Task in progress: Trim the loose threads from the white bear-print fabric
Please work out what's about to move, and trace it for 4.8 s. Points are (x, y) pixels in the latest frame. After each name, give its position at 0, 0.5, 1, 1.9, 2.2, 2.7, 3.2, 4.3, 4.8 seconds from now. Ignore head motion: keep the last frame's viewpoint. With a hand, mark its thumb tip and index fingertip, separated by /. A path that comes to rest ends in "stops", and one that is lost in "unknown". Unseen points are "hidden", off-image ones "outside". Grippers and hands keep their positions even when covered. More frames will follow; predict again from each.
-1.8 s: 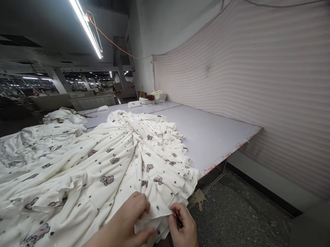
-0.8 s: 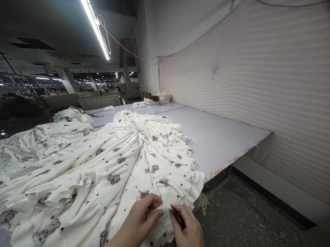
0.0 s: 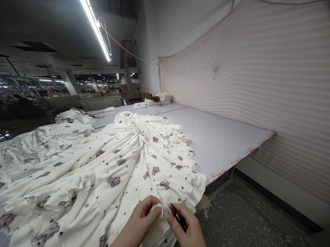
black thread snips: (178, 216) (174, 209) (196, 185) (175, 208) (178, 197) (176, 197) (178, 199) (187, 192) (188, 195)
white bear-print fabric piece: (146, 192) (146, 190) (130, 178) hidden hidden hidden hidden hidden hidden
white bear-print fabric piece: hidden hidden (164, 177) (155, 186) (152, 183) (149, 182) (151, 181) (161, 174) (162, 176)
left hand: (163, 205)/(161, 211) (169, 209)/(167, 216) (175, 194)/(174, 181) (150, 200)/(155, 206) (156, 194)/(156, 196) (163, 197)/(164, 192) (167, 192)/(166, 193) (178, 180)/(176, 186) (180, 185)/(180, 185)
right hand: (168, 214)/(167, 207) (169, 210)/(166, 221) (190, 181)/(185, 183) (170, 210)/(166, 201) (173, 196)/(171, 195) (168, 191)/(165, 194) (170, 197)/(167, 191) (181, 189)/(179, 185) (184, 192)/(182, 185)

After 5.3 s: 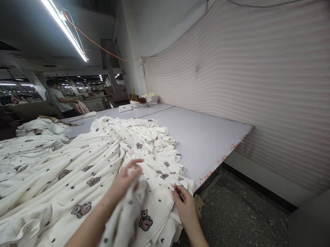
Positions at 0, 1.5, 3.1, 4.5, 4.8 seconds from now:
black thread snips: (179, 193) (162, 211) (175, 215) (155, 233) (159, 237)
white bear-print fabric piece: (154, 199) (133, 203) (85, 207) hidden hidden
white bear-print fabric piece: hidden hidden (143, 208) (131, 206) (130, 208)
left hand: (141, 167)/(142, 165) (137, 212)/(139, 221) (73, 160)/(87, 165) (126, 227)/(132, 221) (127, 235)/(127, 237)
right hand: (173, 189)/(172, 186) (156, 209)/(155, 209) (171, 214)/(171, 215) (148, 225)/(145, 224) (152, 229)/(152, 233)

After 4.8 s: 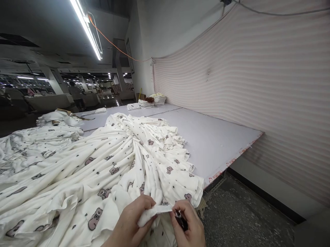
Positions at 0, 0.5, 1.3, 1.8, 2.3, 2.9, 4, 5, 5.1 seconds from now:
black thread snips: (180, 220) (171, 216) (170, 212) (170, 211) (191, 214) (195, 218) (193, 221) (186, 218) (186, 218)
white bear-print fabric piece: (149, 196) (146, 194) (148, 193) (148, 195) (128, 188) (110, 182) hidden hidden hidden
white bear-print fabric piece: hidden hidden hidden hidden (169, 199) (169, 199) (174, 191) (163, 191) (163, 191)
left hand: (153, 215)/(152, 216) (153, 200)/(156, 205) (158, 202)/(159, 204) (162, 205)/(163, 207) unknown
right hand: (174, 212)/(173, 216) (160, 209)/(160, 201) (161, 210)/(158, 202) (160, 208)/(155, 206) (184, 211)/(184, 203) (189, 213)/(188, 203) (187, 214)/(186, 205) (179, 216)/(176, 208) (179, 216)/(175, 208)

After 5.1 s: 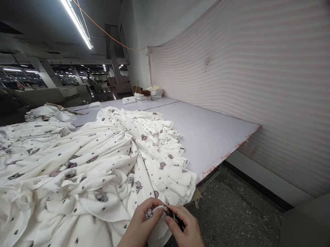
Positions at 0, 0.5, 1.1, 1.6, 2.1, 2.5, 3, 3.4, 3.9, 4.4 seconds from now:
black thread snips: (174, 217) (178, 215) (179, 219) (178, 218) (195, 207) (190, 191) (186, 190) (184, 199) (175, 195) (177, 196)
white bear-print fabric piece: (147, 192) (149, 192) (150, 189) (150, 190) (128, 193) (122, 182) hidden hidden hidden hidden
white bear-print fabric piece: hidden hidden hidden hidden (159, 196) (156, 182) (160, 176) (154, 178) (150, 177) (150, 177)
left hand: (163, 206)/(164, 208) (160, 214)/(159, 217) (157, 212)/(159, 220) (158, 213)/(159, 221) (132, 161)/(133, 159) (180, 182)/(182, 181) (161, 177)/(156, 182) (158, 194)/(160, 197) (162, 189)/(162, 189) (164, 186)/(163, 188)
right hand: (167, 215)/(164, 207) (168, 214)/(168, 207) (170, 219)/(165, 214) (170, 219)/(166, 218) (186, 202)/(185, 199) (186, 187)/(182, 185) (180, 189)/(179, 186) (179, 196)/(178, 187) (168, 192)/(165, 190) (169, 193)/(168, 188)

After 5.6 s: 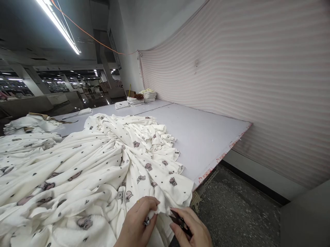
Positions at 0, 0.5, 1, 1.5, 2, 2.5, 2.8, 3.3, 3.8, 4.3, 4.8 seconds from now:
black thread snips: (180, 222) (177, 219) (181, 216) (198, 196) (193, 184) (188, 202) (184, 213) (179, 211) (178, 206) (171, 205) (168, 207)
white bear-print fabric piece: (144, 190) (145, 189) (148, 187) (143, 191) (119, 183) hidden hidden hidden hidden hidden hidden
white bear-print fabric piece: hidden hidden hidden (170, 187) (154, 183) (151, 188) (149, 190) (148, 190) (144, 188) (143, 190) (142, 191)
left hand: (152, 212)/(156, 213) (155, 211)/(159, 213) (159, 208)/(162, 210) (145, 169)/(142, 171) (184, 188)/(186, 179) (162, 202)/(168, 200) (156, 207)/(160, 209) (154, 207)/(158, 209) (160, 197)/(157, 200) (160, 202)/(161, 201) (159, 201)/(158, 204)
right hand: (170, 226)/(168, 212) (170, 216)/(166, 212) (172, 214)/(168, 208) (192, 190)/(189, 192) (189, 179)/(187, 184) (180, 200)/(178, 201) (177, 213)/(174, 205) (172, 208)/(168, 207) (168, 199)/(167, 196) (164, 198)/(163, 205) (161, 205)/(156, 200)

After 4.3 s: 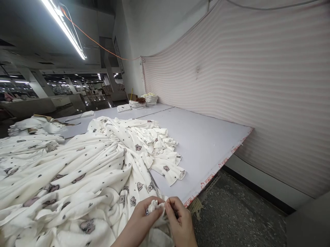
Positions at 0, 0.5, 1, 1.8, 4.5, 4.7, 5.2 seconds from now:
black thread snips: (174, 210) (171, 213) (174, 200) (185, 206) (159, 202) (145, 200) (156, 194)
white bear-print fabric piece: (145, 194) (144, 196) (150, 201) (154, 198) (57, 211) hidden hidden
white bear-print fabric piece: hidden hidden hidden hidden (119, 174) (120, 169) (121, 184)
left hand: (164, 207)/(164, 206) (162, 206)/(162, 209) (172, 197)/(173, 202) (175, 190)/(176, 195) unknown
right hand: (167, 202)/(166, 210) (164, 210)/(159, 205) (174, 198)/(173, 216) (178, 203)/(174, 195) (156, 199)/(155, 194) (144, 198)/(143, 193) (148, 190)/(147, 188)

